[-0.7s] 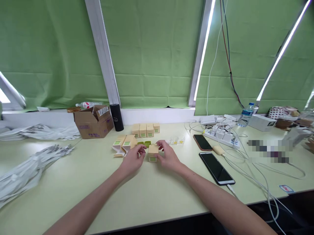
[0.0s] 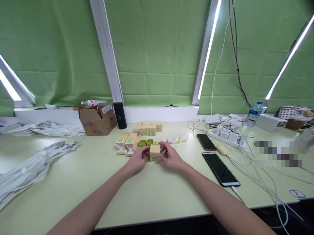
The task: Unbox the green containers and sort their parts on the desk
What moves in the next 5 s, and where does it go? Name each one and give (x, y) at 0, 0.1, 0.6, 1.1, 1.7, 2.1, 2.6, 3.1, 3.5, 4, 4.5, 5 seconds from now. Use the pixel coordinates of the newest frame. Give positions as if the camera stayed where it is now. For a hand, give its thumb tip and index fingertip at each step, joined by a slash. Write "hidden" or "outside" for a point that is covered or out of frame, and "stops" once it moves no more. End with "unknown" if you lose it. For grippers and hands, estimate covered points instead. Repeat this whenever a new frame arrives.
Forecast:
left hand: (149, 156)/(154, 150) (149, 156)/(154, 150) (147, 154)/(150, 150) (156, 159)/(151, 149) (153, 153)/(150, 147) (150, 152)/(149, 153) (151, 152)/(153, 151) (155, 156)/(153, 145) (156, 158)/(155, 152) (157, 159)/(156, 144) (154, 157)/(158, 143) (150, 153)/(158, 142)
right hand: (159, 159)/(158, 145) (159, 158)/(159, 145) (165, 154)/(162, 145) (164, 153)/(161, 143) (164, 149)/(163, 142) (161, 156)/(162, 142) (162, 154)/(160, 141) (167, 145)/(167, 138) (172, 143)/(167, 137) (167, 149)/(161, 144) (160, 152)/(160, 154) (163, 144)/(164, 147)

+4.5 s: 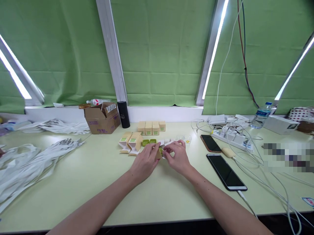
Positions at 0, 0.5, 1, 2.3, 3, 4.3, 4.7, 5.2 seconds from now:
small tan carton with green label: (158, 151) (157, 148) (154, 141) (154, 143) (162, 140) (162, 141) stops
green container base: (160, 151) (163, 147) (170, 143) (165, 156) stops
clear plastic container cover: hidden (164, 150) (167, 147) (165, 161) stops
left hand: (157, 157)/(161, 143) (153, 153)/(161, 142) (149, 148)/(151, 134) (149, 142)/(153, 139) (155, 149)/(155, 138) (156, 150)/(156, 139) stops
right hand: (163, 152)/(164, 154) (166, 144)/(167, 147) (174, 138)/(175, 141) (162, 148)/(160, 145) (166, 143)/(165, 142) (162, 147)/(162, 143) (163, 146)/(163, 143) (165, 144)/(164, 142)

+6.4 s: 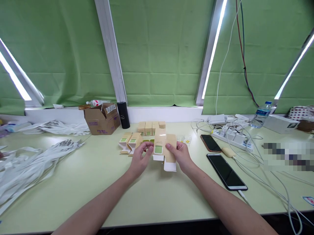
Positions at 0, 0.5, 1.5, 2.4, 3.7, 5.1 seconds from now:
small tan carton with green label: (165, 148) (157, 148) (131, 155) (126, 160) (124, 157) (124, 157)
green container base: (165, 156) (165, 156) (165, 156) (165, 156) (161, 143) (162, 146)
clear plastic container cover: (165, 161) (165, 161) (165, 161) (165, 161) (164, 144) (164, 143)
left hand: (153, 146)/(154, 147) (153, 146)/(148, 150) (133, 144)/(132, 135) (137, 147)/(137, 137) (162, 147)/(159, 143) (159, 150)/(157, 143)
right hand: (166, 144)/(165, 143) (168, 142)/(166, 147) (171, 141)/(168, 144) (171, 141)/(168, 144) (168, 151)/(167, 142) (164, 151)/(167, 139)

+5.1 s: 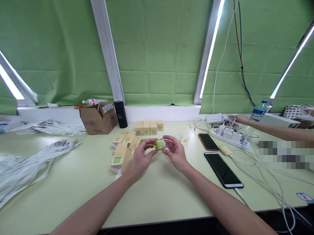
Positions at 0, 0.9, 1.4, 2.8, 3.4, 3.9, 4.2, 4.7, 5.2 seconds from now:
green container base: (159, 146) (160, 149) (158, 148) (147, 141) stops
clear plastic container cover: (161, 143) (162, 145) (163, 147) (186, 140) (187, 141) stops
left hand: (157, 149)/(155, 142) (155, 151)/(158, 153) (153, 150)/(156, 152) (147, 141)/(143, 143) stops
right hand: (162, 150)/(164, 138) (163, 154)/(161, 141) (162, 154)/(160, 141) (193, 145)/(188, 140) (193, 145)/(187, 140) (192, 146)/(185, 140) (191, 145)/(185, 141) (193, 144)/(187, 138) (194, 145)/(189, 145)

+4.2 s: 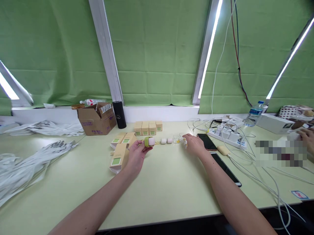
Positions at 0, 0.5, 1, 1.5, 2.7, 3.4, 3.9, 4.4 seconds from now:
green container base: (147, 142) (147, 142) (147, 142) (147, 142) (152, 143) (160, 146) (153, 142) (153, 147)
white container insert: (152, 141) (151, 141) (151, 141) (152, 141) (156, 142) (155, 148) (154, 147) (157, 148)
left hand: (147, 141)/(143, 144) (147, 141)/(143, 144) (147, 141)/(143, 144) (147, 141)/(144, 144) (152, 142)/(153, 144) (155, 152)/(159, 143) (156, 147)/(150, 143) (156, 144)/(152, 151)
right hand: (190, 146)/(184, 141) (192, 144)/(186, 138) (192, 145)/(187, 145) (183, 147)/(180, 142) (155, 149)/(157, 138) (156, 152)/(159, 140) (159, 155)/(159, 142) (160, 150)/(154, 144)

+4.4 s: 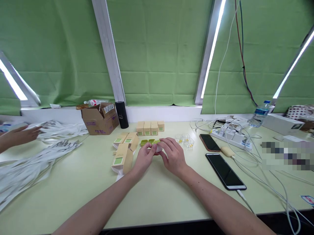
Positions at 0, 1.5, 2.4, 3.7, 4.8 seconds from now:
green container base: (155, 148) (155, 147) (157, 147) (154, 141) (154, 142)
white container insert: (159, 148) (160, 148) (162, 146) (168, 141) (172, 144)
left hand: (157, 144)/(154, 151) (158, 151)/(160, 144) (159, 151)/(159, 143) (153, 145)/(152, 137) (153, 146)/(152, 137)
right hand: (162, 150)/(156, 144) (161, 151)/(157, 145) (163, 149)/(159, 143) (165, 146)/(167, 134) (176, 147)/(171, 146)

